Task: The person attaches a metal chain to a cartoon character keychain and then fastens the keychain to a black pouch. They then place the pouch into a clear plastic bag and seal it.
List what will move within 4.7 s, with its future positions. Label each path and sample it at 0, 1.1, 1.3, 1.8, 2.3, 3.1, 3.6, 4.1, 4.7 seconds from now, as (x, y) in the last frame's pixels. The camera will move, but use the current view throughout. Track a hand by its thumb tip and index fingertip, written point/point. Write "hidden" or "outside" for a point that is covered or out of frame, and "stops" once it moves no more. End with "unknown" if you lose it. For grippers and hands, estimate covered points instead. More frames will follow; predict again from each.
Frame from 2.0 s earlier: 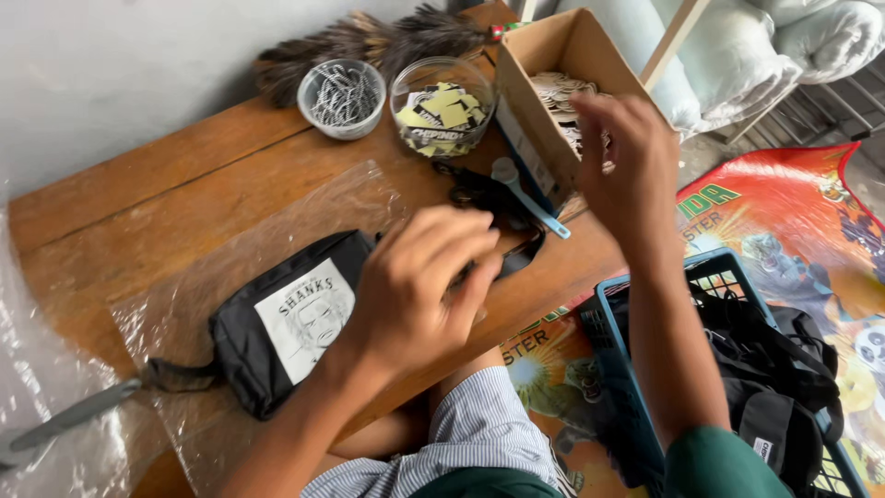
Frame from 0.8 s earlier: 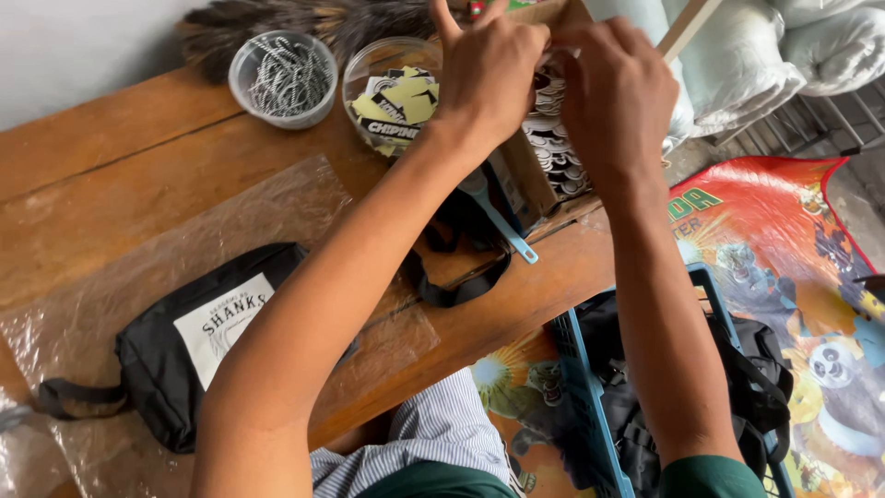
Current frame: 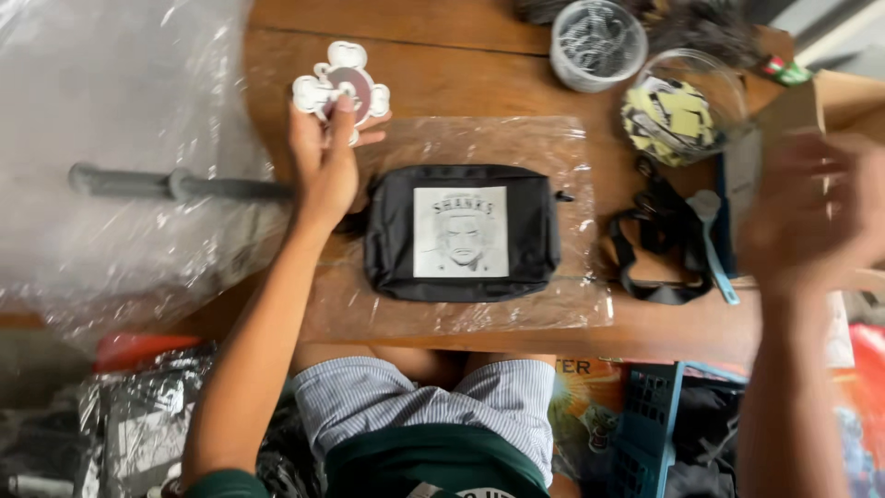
white and brown cartoon character tag: (342, 93) (517, 131) (520, 118) (516, 122) (512, 121) (514, 123) (505, 116) (490, 101) (491, 103)
thin silver chain loop: hidden hidden hidden hidden hidden hidden (627, 20) (474, 120) (475, 128)
left hand: (351, 100)/(340, 90) (511, 136)/(506, 104) (518, 124)/(502, 107) (516, 123)/(507, 121) (510, 123)/(502, 103) (514, 124)/(504, 104) (501, 116)/(491, 104) (485, 111)/(484, 93) (489, 112)/(491, 96)
right hand: (712, 163)/(722, 154) (515, 202)/(534, 185) (533, 185)/(549, 172) (591, 40)/(604, 28) (603, 17)/(605, 13) (594, 3)/outside (630, 17)/(625, 33) (491, 115)/(489, 105) (501, 108)/(503, 108)

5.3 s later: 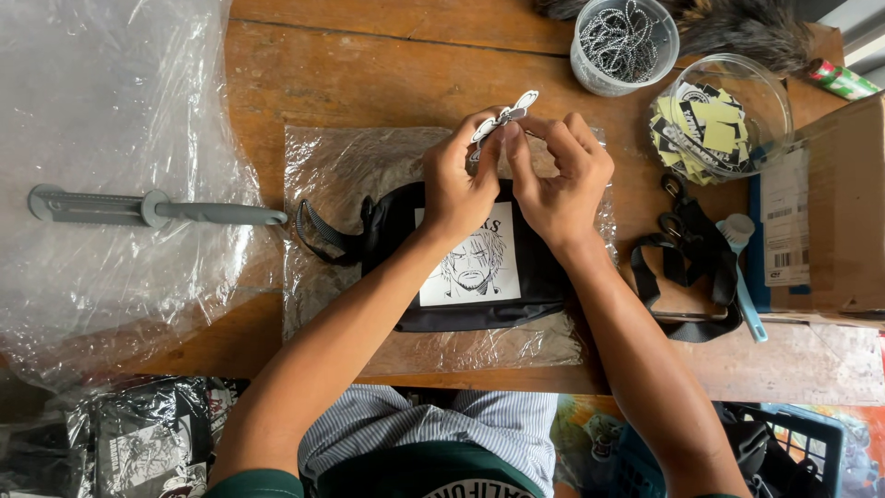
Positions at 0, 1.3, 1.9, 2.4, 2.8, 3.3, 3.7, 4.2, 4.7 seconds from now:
white and brown cartoon character tag: (503, 119) (517, 123) (496, 127) (504, 134) (472, 112) (491, 124) (484, 118) (486, 115) (471, 107)
thin silver chain loop: (506, 127) (512, 130) (519, 123) (531, 132) (503, 102) (507, 122) (498, 129) (492, 139) (480, 140)
left hand: (500, 129)/(508, 114) (496, 137)/(513, 111) (499, 129)/(510, 104) (495, 137)/(515, 122) (472, 114)/(479, 103) (490, 127)/(501, 111) (471, 119)/(489, 105) (472, 116)/(489, 109) (461, 112)/(475, 100)
right hand: (517, 126)/(514, 129) (517, 127)/(518, 103) (541, 119)/(538, 119) (558, 118)/(554, 118) (582, 113)/(567, 105) (519, 124)/(518, 124) (505, 136)/(505, 119) (495, 150)/(491, 141) (487, 160)/(486, 158)

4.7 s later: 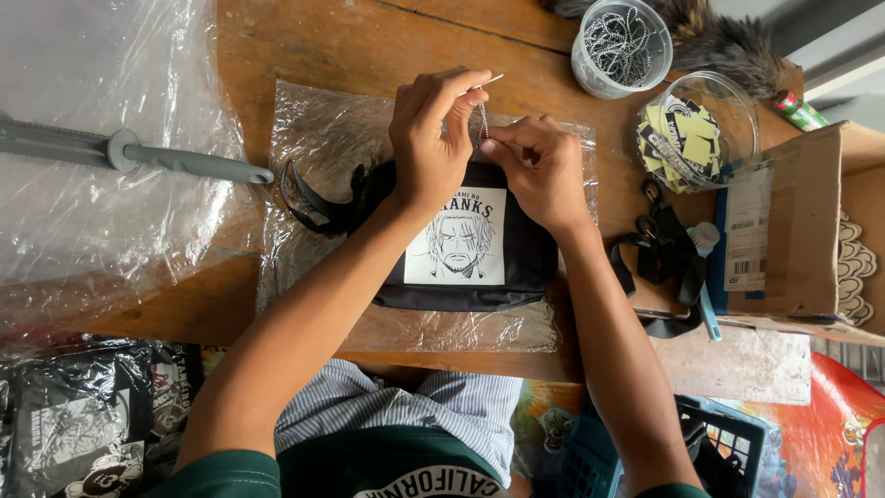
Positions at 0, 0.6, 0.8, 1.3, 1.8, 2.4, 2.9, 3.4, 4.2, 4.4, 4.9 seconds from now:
white and brown cartoon character tag: (481, 84) (490, 91) (498, 95) (465, 76) (454, 72) (544, 131) (588, 152) (655, 137) (587, 165) hidden hidden
thin silver chain loop: (484, 120) (484, 126) (489, 128) (477, 109) (485, 100) (555, 129) (644, 111) (615, 125) (572, 145) (569, 145) (561, 144)
black pouch with Shanks print: (455, 235) (455, 235) (455, 235) (455, 235) (455, 235) (455, 235) (455, 235) (431, 232) (431, 225) (442, 214) (449, 212)
left hand: (470, 88)/(488, 76) (476, 94)/(491, 88) (481, 99)/(498, 93) (454, 78)/(464, 71) (448, 76)/(460, 63) (528, 131)/(536, 127) (558, 193)/(526, 118) (553, 167)/(528, 177) (510, 137)/(546, 135) (518, 146)/(519, 154) (520, 151)/(537, 125)
right hand: (485, 144)/(484, 142) (499, 132)/(489, 112) (481, 146)/(484, 124) (490, 137)/(495, 142) (513, 122)/(513, 124) (600, 104)/(604, 118) (678, 89)/(675, 79) (704, 109)/(690, 122) (579, 136)/(577, 145) (567, 135)/(567, 145) (543, 129)/(546, 148)

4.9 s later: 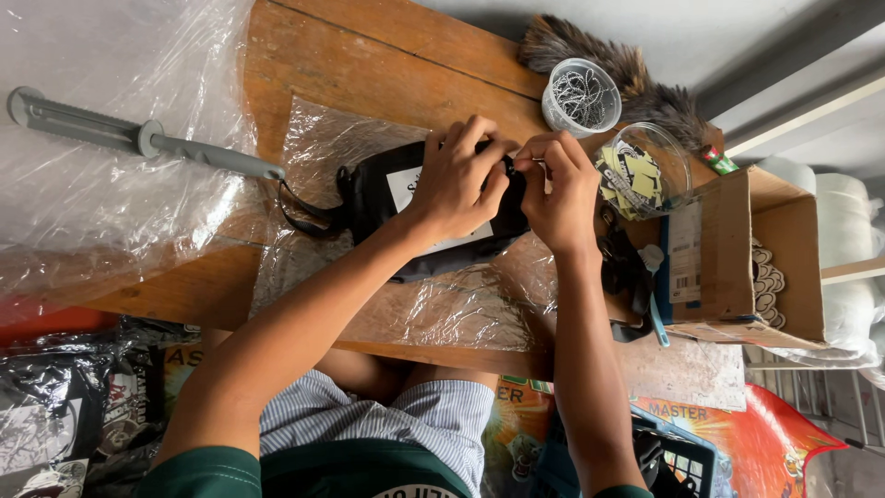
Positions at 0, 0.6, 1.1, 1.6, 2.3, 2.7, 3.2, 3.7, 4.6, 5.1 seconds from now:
thin silver chain loop: (534, 162) (521, 154) (516, 150) hidden hidden hidden (518, 155) (518, 161) (518, 173) hidden
left hand: (500, 167)/(514, 147) (507, 169)/(511, 158) (507, 167)/(512, 155) (506, 166)/(513, 155) (505, 165)/(514, 153) (508, 169)/(512, 157) (502, 170)/(508, 166) (511, 169)/(508, 164) (506, 176)/(512, 159) (508, 180)/(515, 141)
right hand: (519, 149)/(521, 165) (532, 143)/(533, 155) (515, 145)/(521, 145) (509, 161)/(518, 162) (517, 163)/(518, 165) (513, 155)/(517, 159) (513, 157)/(522, 153) (516, 154)/(521, 152) (517, 178)/(521, 177) (519, 172)/(522, 178)

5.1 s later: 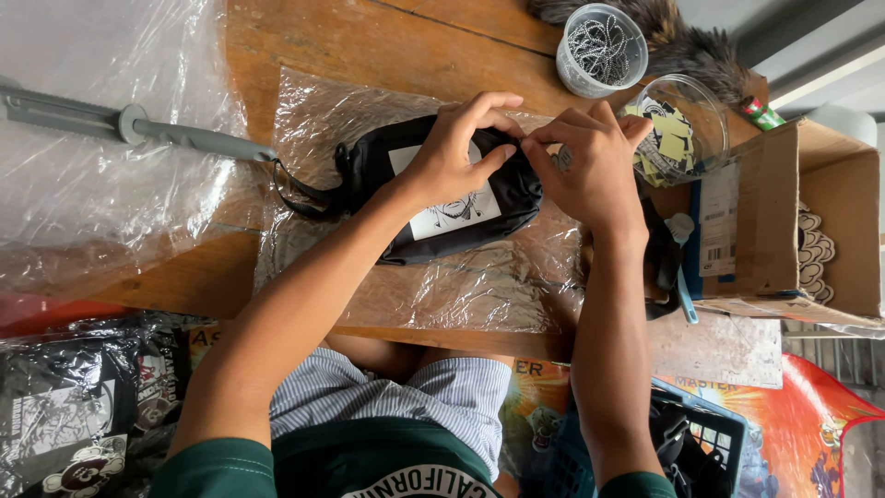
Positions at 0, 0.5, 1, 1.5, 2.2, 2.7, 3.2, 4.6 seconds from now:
white and brown cartoon character tag: hidden (559, 160) (565, 216) (572, 279) (514, 203) stops
thin silver chain loop: hidden hidden hidden (574, 215) (517, 148) stops
left hand: (515, 150)/(521, 104) (507, 156)/(528, 125) (510, 148)/(522, 128) (508, 142)/(521, 113) (506, 146)/(512, 119) (502, 151)/(518, 124) (500, 145)/(515, 117) (513, 140)/(516, 141)
right hand: (527, 140)/(530, 146) (525, 148)/(533, 151) (552, 130)/(551, 135) (580, 198)/(570, 222) (523, 146)/(524, 145) (521, 147)/(518, 144) (515, 145)/(517, 138) (519, 147)/(524, 143)

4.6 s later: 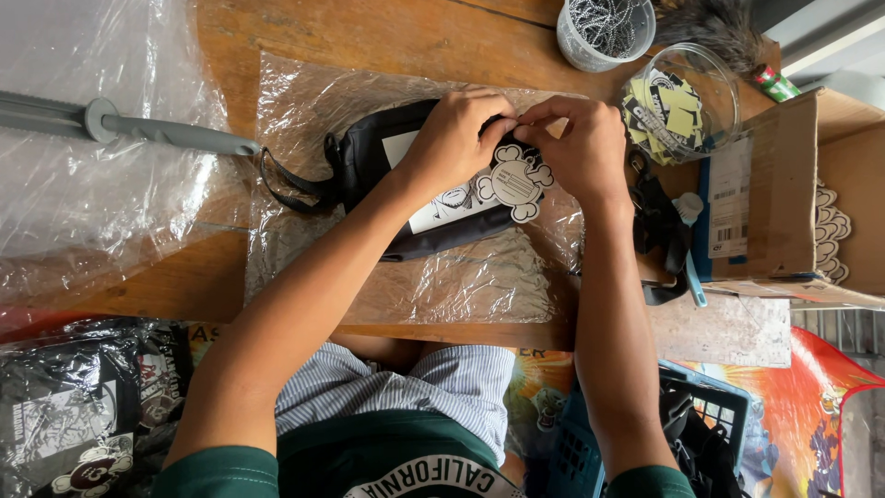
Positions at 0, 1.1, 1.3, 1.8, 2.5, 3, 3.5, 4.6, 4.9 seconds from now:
white and brown cartoon character tag: (514, 183) (513, 184) (513, 183) (514, 183) (516, 182) (508, 170) (509, 171) (503, 75) (485, 61)
thin silver chain loop: (517, 129) (518, 119) (513, 114) (523, 136) (522, 135) (531, 100) (537, 99) (511, 105) (513, 98)
left hand: (512, 122)/(515, 123) (509, 111)/(514, 115) (505, 105)/(508, 105) (511, 115)/(513, 109) (507, 106)/(505, 113) (507, 129)/(522, 127) (511, 128)/(512, 132) (515, 88)/(517, 101) (511, 79)/(506, 98)
right hand: (519, 129)/(524, 124) (515, 123)/(514, 117) (514, 120)/(516, 115) (523, 120)/(528, 119) (516, 122)/(520, 115) (523, 107)/(528, 113) (525, 110)/(526, 116) (507, 110)/(514, 105) (511, 106)/(517, 107)

